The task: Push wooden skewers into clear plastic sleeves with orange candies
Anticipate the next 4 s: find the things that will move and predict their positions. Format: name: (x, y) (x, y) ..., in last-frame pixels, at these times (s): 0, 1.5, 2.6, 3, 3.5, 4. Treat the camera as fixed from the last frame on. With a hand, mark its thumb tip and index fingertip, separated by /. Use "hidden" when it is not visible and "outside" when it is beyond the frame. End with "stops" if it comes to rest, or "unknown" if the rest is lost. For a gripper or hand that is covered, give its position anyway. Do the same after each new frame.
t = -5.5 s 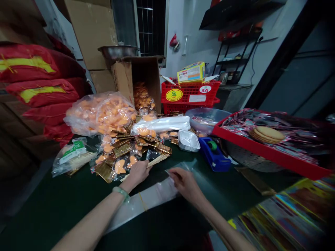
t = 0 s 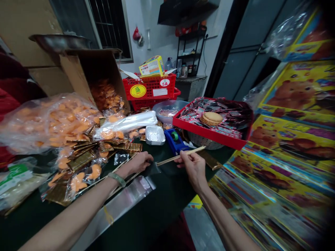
small bunch of wooden skewers: (181, 155) (178, 145) hidden hidden outside outside
clear plastic sleeve: (153, 168) (85, 197) hidden hidden hidden hidden
left hand: (148, 164)/(152, 162) (103, 160)/(112, 170) unknown
right hand: (179, 151)/(179, 156) (178, 141)/(178, 142) unknown

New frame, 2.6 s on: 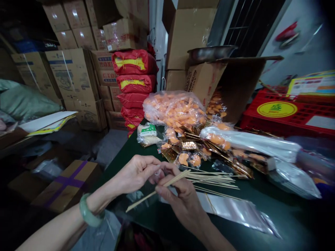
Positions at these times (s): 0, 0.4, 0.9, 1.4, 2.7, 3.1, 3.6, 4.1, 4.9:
small bunch of wooden skewers: (159, 190) (158, 185) (165, 188) (169, 192) (166, 195) (189, 183) (193, 181) (182, 185) (186, 197)
clear plastic sleeve: (153, 183) (148, 184) (143, 195) (147, 191) (155, 194) (153, 194) (155, 191) (153, 192) (164, 205)
left hand: (165, 167)/(164, 175) (162, 169)/(161, 174) (163, 186)/(165, 186) (157, 194)/(154, 193) (152, 194)/(162, 196) (151, 194)/(154, 198) (169, 184)/(165, 184) (172, 174)/(169, 178) (183, 180)/(175, 183)
right hand: (157, 187)/(155, 194) (163, 180)/(163, 187) (166, 185)/(166, 188) (173, 181)/(174, 188) (169, 185)/(174, 196) (194, 176)/(197, 184) (195, 176)/(199, 184) (183, 179)/(186, 186) (186, 189)/(186, 196)

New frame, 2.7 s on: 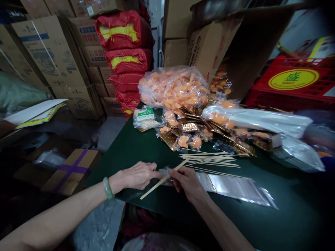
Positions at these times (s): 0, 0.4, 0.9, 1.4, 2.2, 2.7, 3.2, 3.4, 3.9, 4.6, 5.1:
small bunch of wooden skewers: (164, 179) (188, 166) (192, 164) (181, 169) (186, 183) (185, 192) (179, 198) (179, 199) (182, 194) (217, 183) (225, 188)
clear plastic sleeve: (153, 178) (151, 178) (152, 175) (151, 178) (160, 193) (156, 200) (157, 207) (156, 203) (148, 208) (144, 183) (138, 190)
left hand: (150, 179)/(160, 179) (148, 179)/(152, 182) (167, 167)/(164, 168) (170, 158)/(167, 163) (182, 165)/(173, 169) (172, 175)/(170, 183) (167, 196)/(171, 199) (157, 199)/(165, 199) (164, 210)/(164, 197) (157, 183)/(158, 179) (163, 184)/(162, 187)
right hand: (166, 170)/(172, 179) (194, 159)/(197, 166) (195, 158)/(198, 167) (182, 163)/(185, 169) (185, 175)/(185, 182) (185, 182)/(185, 187) (173, 195)/(174, 207) (173, 196)/(174, 207) (179, 192)/(177, 198) (216, 179)/(215, 183) (226, 183)/(226, 187)

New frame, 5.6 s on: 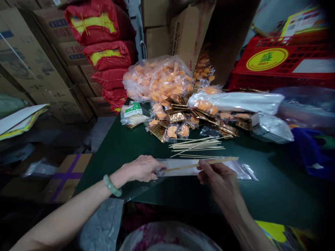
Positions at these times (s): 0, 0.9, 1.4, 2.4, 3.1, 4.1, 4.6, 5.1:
small bunch of wooden skewers: (199, 165) (182, 165) (172, 165) (177, 149) (183, 167) (186, 176) (188, 176) (212, 166)
clear plastic sleeve: (134, 186) (142, 186) (144, 179) (170, 155) (178, 165) (184, 173) (186, 177) (211, 162)
right hand: (198, 160)/(200, 166) (185, 158)/(188, 166) (170, 161)/(173, 166) (190, 130)/(204, 106) (207, 121)/(200, 120) (217, 132)/(207, 133) (262, 138)/(258, 147) (305, 205)/(290, 185)

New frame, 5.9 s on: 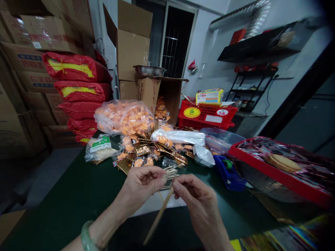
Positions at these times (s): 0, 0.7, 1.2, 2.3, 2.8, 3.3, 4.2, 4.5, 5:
small bunch of wooden skewers: (160, 214) (165, 221) (163, 219) (160, 204) (209, 126) hidden hidden hidden hidden
clear plastic sleeve: (158, 211) (157, 224) (156, 222) (157, 204) (210, 129) hidden hidden hidden hidden
small bunch of wooden skewers: hidden hidden hidden hidden hidden hidden (162, 157) (167, 162) (185, 167)
left hand: (168, 180)/(167, 174) (158, 178)/(160, 184) (149, 164)/(160, 184) (160, 171)/(155, 179) unknown
right hand: (172, 184)/(174, 186) (174, 184)/(172, 184) (172, 184)/(171, 184) (164, 177)/(168, 189) (211, 127)/(210, 128) (166, 171)/(164, 173) (162, 165)/(163, 172) (169, 170)/(167, 163) (195, 160)/(194, 167)

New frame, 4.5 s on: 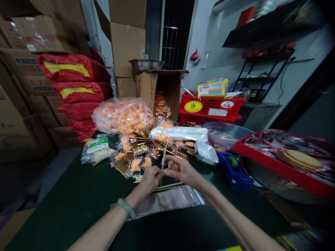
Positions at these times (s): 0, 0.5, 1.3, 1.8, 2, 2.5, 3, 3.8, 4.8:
banded stack of clear plastic sleeves: (159, 202) (159, 202) (164, 200) (163, 200) (163, 200) (165, 204) (165, 197) (157, 202) (157, 205)
small bunch of wooden skewers: (163, 162) (181, 168) (222, 183) (217, 180) (215, 180) (185, 186) (184, 184) (219, 165) (132, 185)
clear plastic sleeve: hidden hidden hidden hidden hidden (181, 201) (177, 199) (201, 178) (132, 186)
left hand: (164, 171)/(163, 180) (171, 176)/(170, 179) (170, 200)/(172, 204) (166, 193)/(166, 200) (166, 191)/(167, 200) (174, 193)/(175, 200) (166, 197)/(166, 188) (157, 185)/(155, 173) (144, 159)/(140, 161)
right hand: (163, 171)/(162, 163) (190, 161)/(190, 168) (224, 178)/(224, 183) (222, 174)/(221, 177) (217, 173)/(217, 175) (185, 182)/(187, 187) (180, 181)/(186, 191) (238, 146)/(242, 153) (154, 164)/(148, 163)

